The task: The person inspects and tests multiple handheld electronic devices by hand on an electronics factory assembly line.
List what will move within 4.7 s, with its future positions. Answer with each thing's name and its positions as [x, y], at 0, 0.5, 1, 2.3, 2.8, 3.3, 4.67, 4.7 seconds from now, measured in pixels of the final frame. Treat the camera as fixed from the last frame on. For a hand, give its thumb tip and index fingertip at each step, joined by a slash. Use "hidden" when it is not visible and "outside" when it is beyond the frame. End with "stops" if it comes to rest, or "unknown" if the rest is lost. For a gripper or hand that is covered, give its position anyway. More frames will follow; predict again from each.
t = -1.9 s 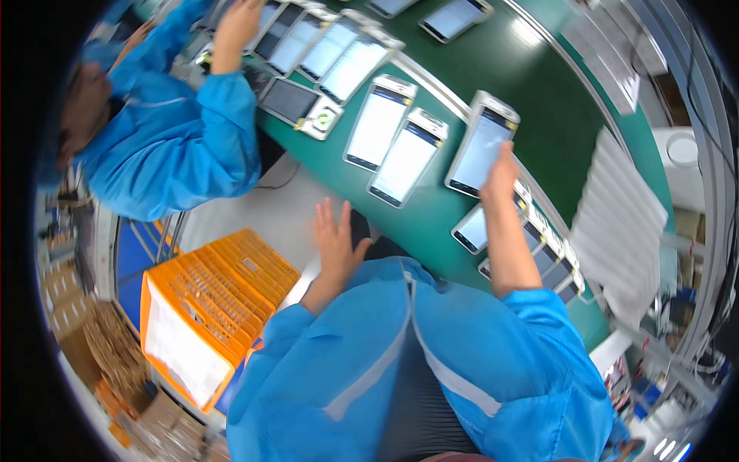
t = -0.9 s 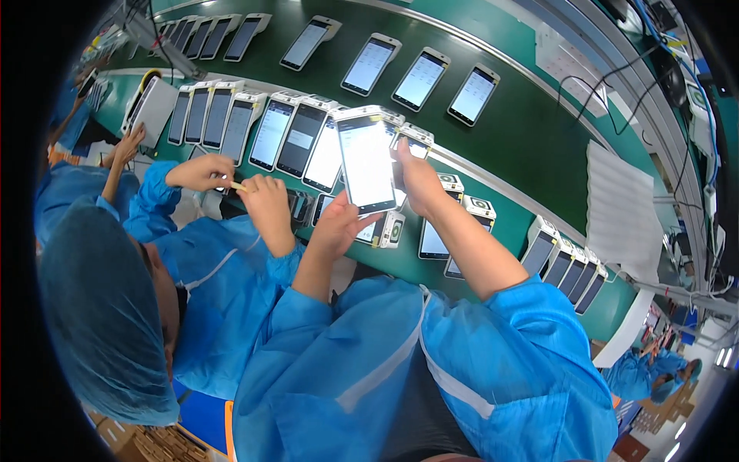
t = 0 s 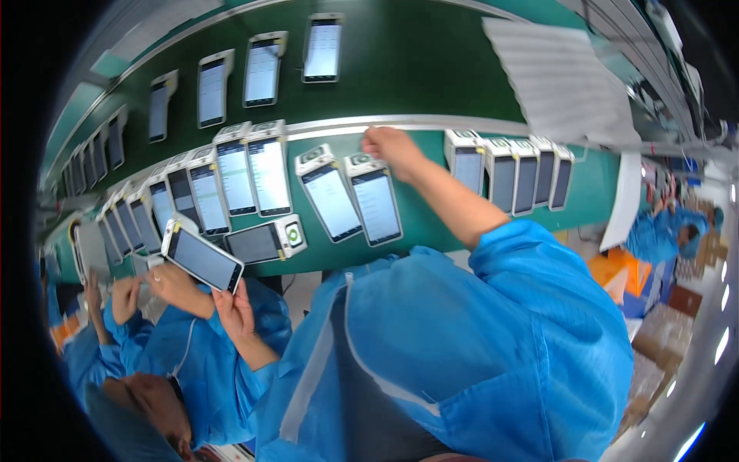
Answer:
white handheld touchscreen terminal: [202, 255] [197, 246] [220, 232] [336, 233] [268, 247] [106, 231] stops
white handheld touchscreen terminal: [465, 164] [465, 164] [465, 164] [467, 171] [418, 172] [415, 181] stops
left hand: [224, 292]/[213, 272] [211, 280]/[202, 258] [229, 270]/[220, 246] [319, 286]/[311, 256] [277, 289]/[266, 259] [189, 351]/[184, 327] [331, 231]/[311, 213] [338, 231]/[307, 209]
right hand: [369, 127]/[364, 137] [482, 222]/[470, 222] [494, 224]/[481, 223] [444, 199]/[482, 167] [405, 207]/[436, 164] [440, 208]/[449, 192] [425, 79]/[437, 75] [423, 68]/[437, 66]

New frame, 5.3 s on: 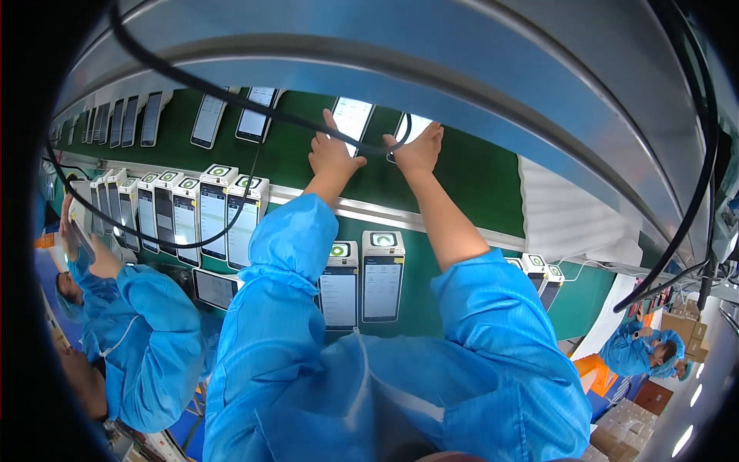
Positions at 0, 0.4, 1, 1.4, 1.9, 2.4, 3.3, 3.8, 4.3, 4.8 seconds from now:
white handheld touchscreen terminal: [350, 122] [358, 127] [370, 118] [378, 124] [403, 139] stops
white handheld touchscreen terminal: [411, 133] [419, 136] [433, 128] [443, 140] [452, 143] [463, 143] [487, 157] stops
left hand: [359, 164]/[326, 115] [363, 165]/[340, 111] [368, 164]/[379, 110] [373, 165]/[385, 114] [381, 166]/[382, 106] [385, 186]/[384, 132] [393, 185]/[408, 134] [400, 187]/[417, 120] [413, 182]/[423, 123] [414, 197]/[432, 134]
right hand: [381, 139]/[437, 120] [391, 139]/[438, 116] [399, 149]/[457, 124] [404, 153]/[463, 132] [410, 154]/[467, 136] [421, 159]/[471, 142] [426, 156]/[483, 137] [432, 170]/[483, 146] [438, 173]/[488, 149] [444, 174]/[493, 152]

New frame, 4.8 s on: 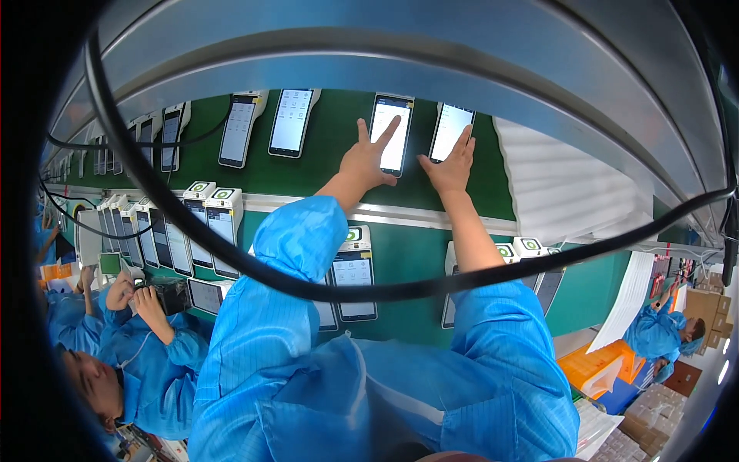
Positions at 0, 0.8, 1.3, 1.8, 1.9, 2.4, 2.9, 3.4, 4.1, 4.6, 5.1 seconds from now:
white handheld touchscreen terminal: [390, 132] [401, 138] [409, 138] [417, 140] [413, 142] [427, 139] [442, 142] [451, 143] [460, 148] [502, 160] [502, 160]
white handheld touchscreen terminal: [451, 132] [451, 132] [451, 132] [451, 132] [451, 132] [482, 140] [472, 136] [472, 136] [472, 136] [477, 138] [479, 138]
left hand: [390, 186]/[397, 120] [389, 183]/[377, 123] [393, 181]/[385, 136] [395, 180]/[388, 144] [397, 180]/[390, 143] [397, 183]/[392, 145] [403, 184]/[397, 139] [412, 185]/[404, 155] [418, 182]/[408, 129] [422, 190]/[448, 136] [433, 185]/[459, 139]
right hand: [423, 160]/[471, 130] [433, 140]/[420, 111] [429, 146]/[410, 115] [422, 139]/[406, 116] [424, 137]/[410, 113] [489, 157]/[502, 130] [485, 146]/[477, 111] [481, 143]/[474, 108] [486, 144]/[494, 110] [480, 171]/[502, 144] [463, 178]/[496, 143]

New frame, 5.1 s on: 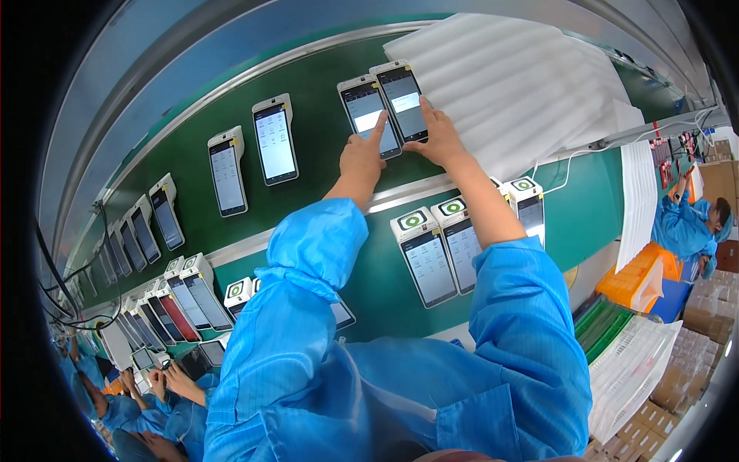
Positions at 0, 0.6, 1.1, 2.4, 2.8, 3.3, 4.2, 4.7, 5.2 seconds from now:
white handheld touchscreen terminal: [368, 118] [368, 118] [368, 118] [406, 108] [386, 117] [283, 394] outside outside outside
white handheld touchscreen terminal: [403, 102] [411, 101] [420, 100] [432, 103] [424, 102] [415, 186] outside outside outside
left hand: [380, 167]/[382, 112] [386, 166]/[384, 103] [397, 161]/[403, 117] [378, 124]/[385, 122] [365, 132]/[372, 129] [312, 324]/[322, 304] outside outside outside
right hand: [406, 147]/[423, 99] [414, 145]/[440, 90] [422, 145]/[448, 89] [453, 96]/[445, 110] [440, 95]/[432, 105] [451, 165]/[436, 176] [308, 446]/[316, 441] outside outside

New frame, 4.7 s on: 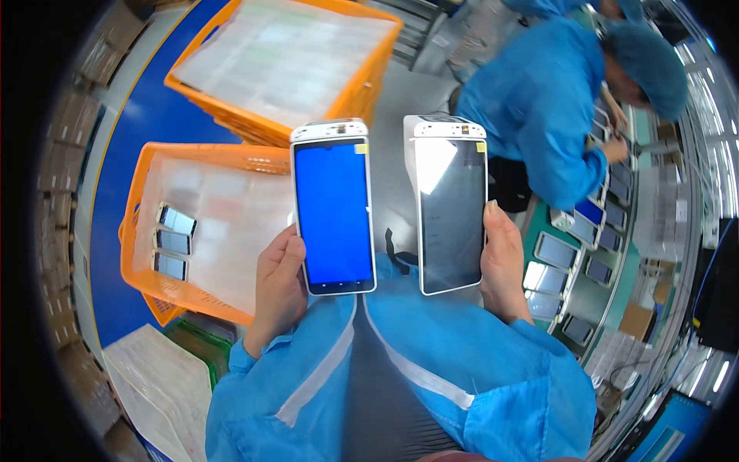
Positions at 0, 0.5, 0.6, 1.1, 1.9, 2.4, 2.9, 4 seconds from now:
white handheld touchscreen terminal: [334, 208] [267, 148] [259, 141] [212, 152] [213, 167] [201, 181] [196, 185] [197, 189]
white handheld touchscreen terminal: [449, 206] [375, 96] [359, 76] [288, 64] [239, 165] [197, 168] [192, 162] [180, 172]
left hand: [296, 232]/[316, 216] [250, 186]/[269, 167] [246, 179]/[263, 160] [219, 195]/[225, 177] [214, 183]/[220, 177] [204, 195]/[206, 191] [206, 193]/[202, 196] [208, 236]/[188, 227]
right hand: [495, 206]/[469, 208] [420, 80]/[396, 94] [404, 58]/[380, 73] [320, 35]/[305, 53] [255, 135]/[259, 149] [207, 149]/[216, 152] [200, 144]/[208, 143] [224, 217]/[209, 207]

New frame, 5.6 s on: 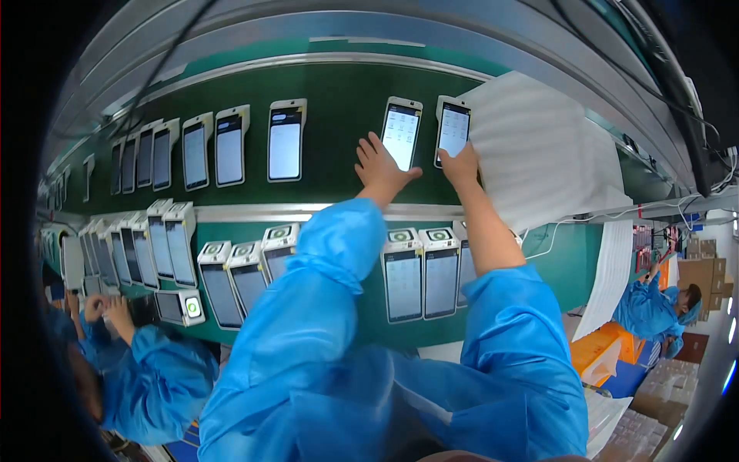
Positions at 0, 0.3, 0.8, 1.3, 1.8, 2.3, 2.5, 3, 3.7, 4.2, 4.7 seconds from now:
white handheld touchscreen terminal: [453, 131] [456, 129] [418, 163] [379, 238] [432, 258] [375, 275] [371, 264] [363, 264] [366, 264] [361, 270] [361, 270]
white handheld touchscreen terminal: [401, 134] [396, 133] [353, 187] [355, 289] [349, 275] [339, 272] [328, 271] [314, 275] [318, 270] stops
left hand: [410, 174]/[368, 138] [395, 175]/[360, 140] [382, 232]/[328, 210] [377, 320]/[333, 305] [368, 315]/[326, 291] [357, 306]/[334, 266] [347, 305]/[319, 267] [337, 307]/[303, 273] [318, 310]/[307, 276] [329, 318]/[318, 280] [335, 313]/[311, 266]
right hand: [439, 155]/[462, 145] [436, 149]/[476, 140] [404, 196]/[442, 172] [374, 269]/[379, 248] [417, 299]/[449, 262] [361, 308]/[385, 279] [354, 294]/[383, 269] [352, 298]/[390, 264] [360, 287]/[393, 258] [373, 294]/[375, 266] [364, 285]/[358, 251]

